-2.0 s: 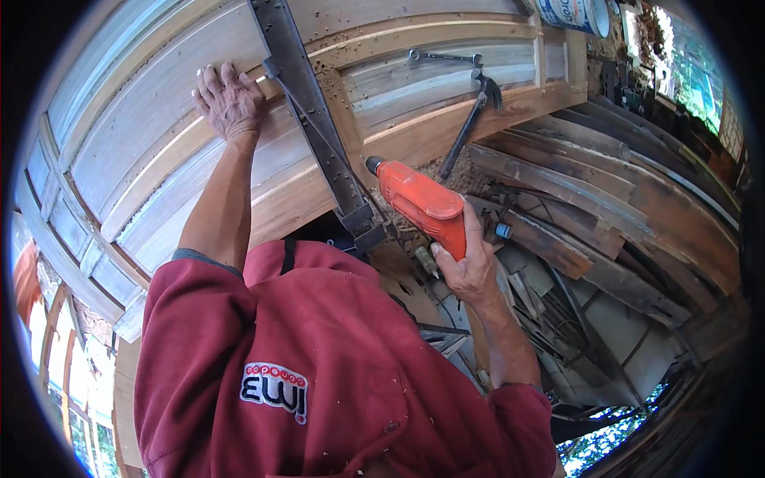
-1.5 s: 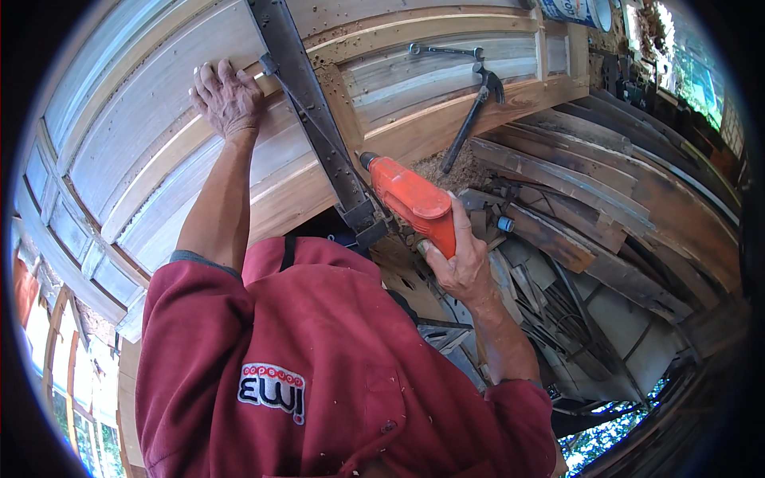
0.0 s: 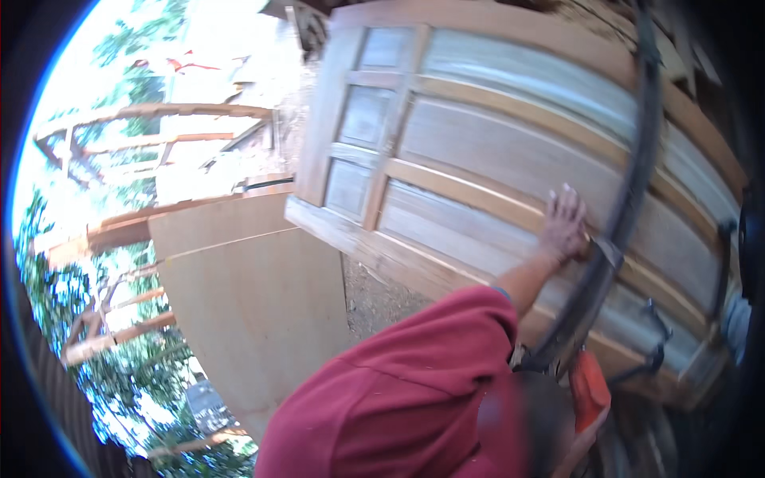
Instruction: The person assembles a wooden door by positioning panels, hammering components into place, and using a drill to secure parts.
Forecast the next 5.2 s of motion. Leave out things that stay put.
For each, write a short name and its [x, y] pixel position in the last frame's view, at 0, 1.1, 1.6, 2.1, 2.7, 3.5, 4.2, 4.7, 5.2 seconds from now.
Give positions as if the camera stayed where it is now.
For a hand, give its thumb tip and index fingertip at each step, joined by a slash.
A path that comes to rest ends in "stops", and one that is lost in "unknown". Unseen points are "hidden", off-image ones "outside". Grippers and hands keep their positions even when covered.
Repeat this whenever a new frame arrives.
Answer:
orange electric drill: [588, 388] [579, 419] [575, 426] [588, 429] hidden [708, 352] [693, 342] stops
blue and white plastic bucket: [736, 320] [736, 320] [736, 320] [736, 320] [736, 320] [736, 320] [723, 287] [709, 261] [696, 262]
left hand: [574, 222]/[572, 200] [568, 218]/[565, 196] [567, 219]/[565, 197] [570, 217]/[568, 196] [559, 210]/[558, 191] [537, 208]/[541, 189] [548, 220]/[546, 201] [566, 218]/[562, 198] [569, 223]/[565, 200]
right hand: [576, 415]/[610, 395] [565, 356]/[597, 327] [565, 360]/[599, 330] [565, 401]/[598, 374] [638, 433]/[655, 422] [680, 350]/[670, 343] unknown

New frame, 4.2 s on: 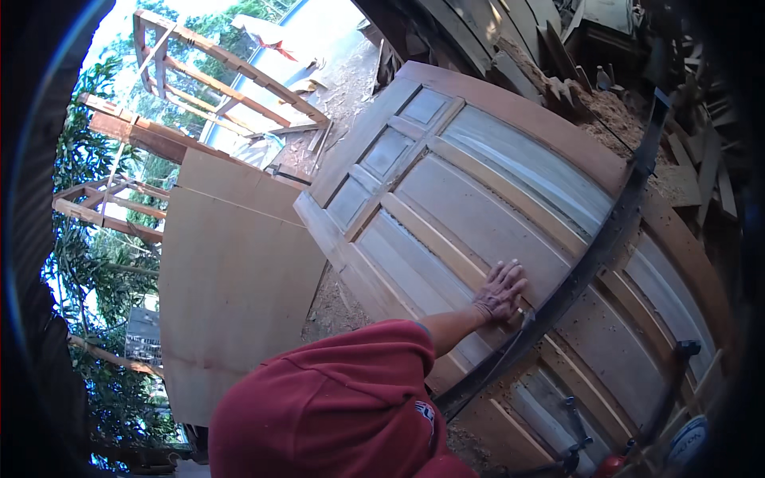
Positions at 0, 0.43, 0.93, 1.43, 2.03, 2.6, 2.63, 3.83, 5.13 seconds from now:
blue and white plastic bucket: [674, 425] [656, 393] [642, 387] [642, 385] [643, 400] [646, 388] stops
left hand: [518, 296]/[523, 279] [533, 301]/[538, 284] [534, 306]/[540, 286] [535, 307]/[541, 285] [537, 307]/[543, 288] [530, 296]/[537, 279] [530, 295]/[536, 278] [528, 297]/[535, 280] [530, 289]/[536, 273]

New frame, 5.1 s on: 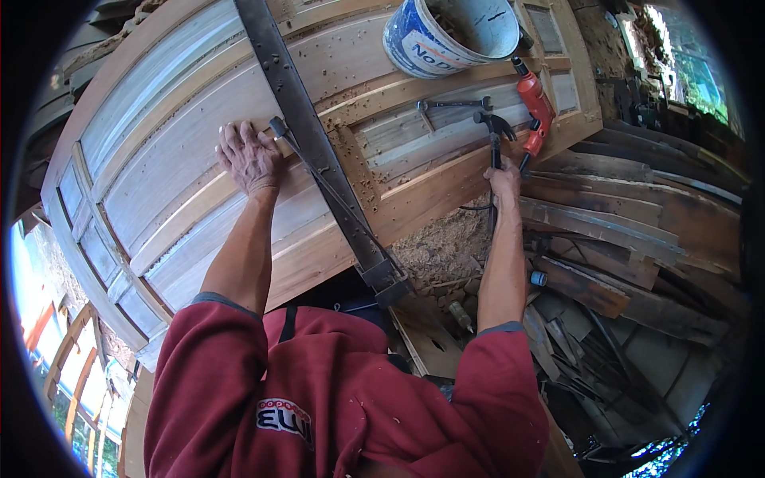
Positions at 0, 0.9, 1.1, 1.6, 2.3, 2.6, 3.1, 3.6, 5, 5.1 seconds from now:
claw hammer with black handle: [496, 149] [377, 147] [412, 148] [372, 151] [372, 146] [372, 143] [414, 157] [450, 154] stops
right hand: [488, 169]/[495, 159] [388, 179]/[397, 148] [398, 183]/[411, 151] [384, 177]/[396, 147] [380, 174]/[390, 143] [380, 174]/[388, 144] [414, 183]/[421, 165] [469, 20]/[469, 13] [436, 22]/[435, 16] [437, 25]/[436, 18]

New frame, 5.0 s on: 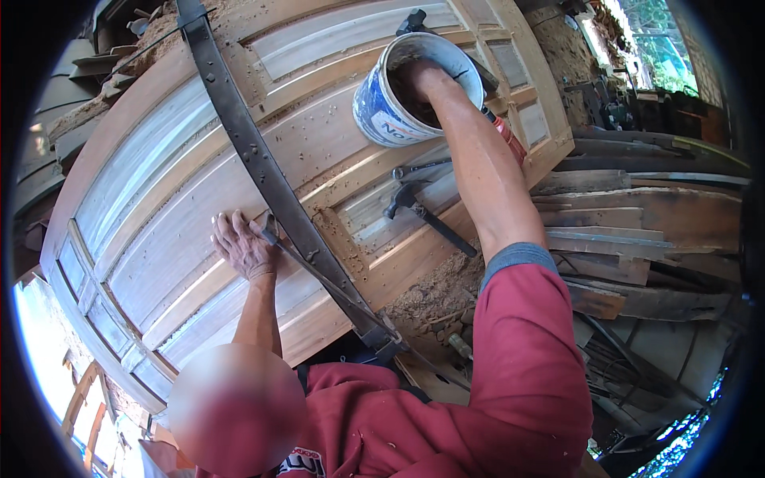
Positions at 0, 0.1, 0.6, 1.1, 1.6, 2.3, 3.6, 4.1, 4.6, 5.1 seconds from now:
small wooden peg: hidden hidden [464, 88] [472, 135] hidden hidden hidden hidden hidden [380, 272]
left hand: [263, 219]/[245, 205] [265, 218]/[244, 205] [262, 214]/[244, 201] [263, 216]/[247, 202] [273, 204]/[257, 191] [272, 208]/[255, 195] [261, 210]/[244, 197] [261, 210]/[244, 197] [258, 210]/[242, 196] [255, 212]/[242, 198]
right hand: [415, 81]/[413, 73] [416, 84]/[414, 76] [465, 100]/[460, 87] [466, 141]/[470, 122] [452, 93]/[453, 87] [444, 87]/[440, 80] [378, 279]/[381, 279] [374, 283]/[378, 277] [375, 270]/[367, 260] [383, 277]/[385, 275]

